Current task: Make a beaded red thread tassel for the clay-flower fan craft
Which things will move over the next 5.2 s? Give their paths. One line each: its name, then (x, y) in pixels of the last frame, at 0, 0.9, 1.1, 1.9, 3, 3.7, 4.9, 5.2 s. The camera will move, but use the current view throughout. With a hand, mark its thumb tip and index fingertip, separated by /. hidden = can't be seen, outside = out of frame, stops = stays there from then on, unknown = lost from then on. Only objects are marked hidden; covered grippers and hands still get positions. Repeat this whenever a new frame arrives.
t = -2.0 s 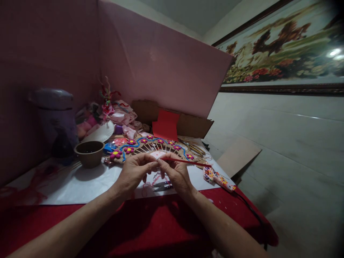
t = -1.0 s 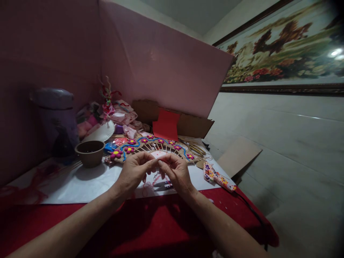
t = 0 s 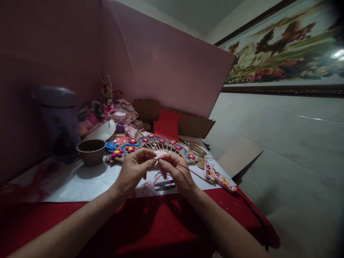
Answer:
red paper strip: (191, 171) (170, 148) (170, 146) (164, 151) (150, 144) (145, 142) (160, 165) (155, 167)
left hand: (159, 159)/(156, 157) (156, 162)/(157, 167) (158, 163)/(157, 168) (160, 164)/(163, 164) (158, 165)/(158, 160) (158, 164)/(155, 162) stops
right hand: (160, 161)/(158, 161) (159, 162)/(160, 166) (159, 162)/(160, 168) (160, 160)/(156, 174) (160, 164)/(159, 165) (157, 166)/(158, 167) (157, 167)/(156, 169) (158, 167)/(155, 171)

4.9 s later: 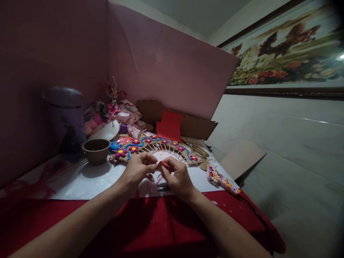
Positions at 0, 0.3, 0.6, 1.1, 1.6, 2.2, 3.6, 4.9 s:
red paper strip: (163, 165) (159, 167) (159, 173) (150, 180) (178, 153) (167, 155) (172, 147) (175, 148)
left hand: (162, 167)/(156, 162) (161, 166)/(156, 163) (160, 166)/(155, 161) (157, 165)/(154, 161) (165, 164)/(163, 162) (163, 164)/(162, 164) (166, 163)/(160, 162) (162, 168)/(163, 161)
right hand: (161, 167)/(159, 169) (162, 167)/(159, 171) (162, 168)/(159, 171) (161, 170)/(157, 171) (158, 166)/(161, 168) (163, 162)/(164, 166) (163, 162)/(163, 166) (165, 164)/(164, 163)

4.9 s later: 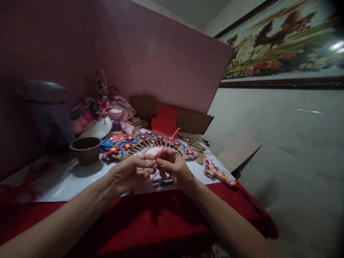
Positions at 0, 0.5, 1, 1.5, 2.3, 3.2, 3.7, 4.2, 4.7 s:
red paper strip: (168, 143) (167, 154) (169, 155) (172, 152) (172, 150) (144, 153) (146, 156) (128, 161) (143, 162)
left hand: (155, 164)/(156, 156) (154, 166)/(153, 159) (154, 156)/(149, 158) (154, 156)/(152, 156) (158, 159)/(155, 163) stops

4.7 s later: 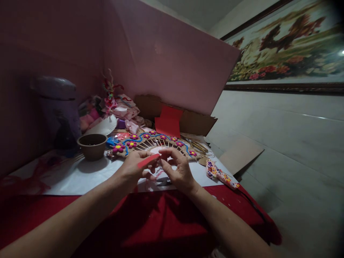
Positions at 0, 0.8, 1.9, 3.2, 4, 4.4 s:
red paper strip: (149, 160) (183, 157) (183, 168) (180, 169) (183, 168) (183, 167)
left hand: (164, 158)/(160, 162) (161, 159)/(158, 163) (163, 159)/(160, 161) (160, 158)/(160, 160) (156, 158)/(157, 163) (159, 160)/(161, 163)
right hand: (161, 160)/(159, 155) (161, 159)/(163, 158) (163, 159)/(163, 159) (162, 158)/(160, 160) stops

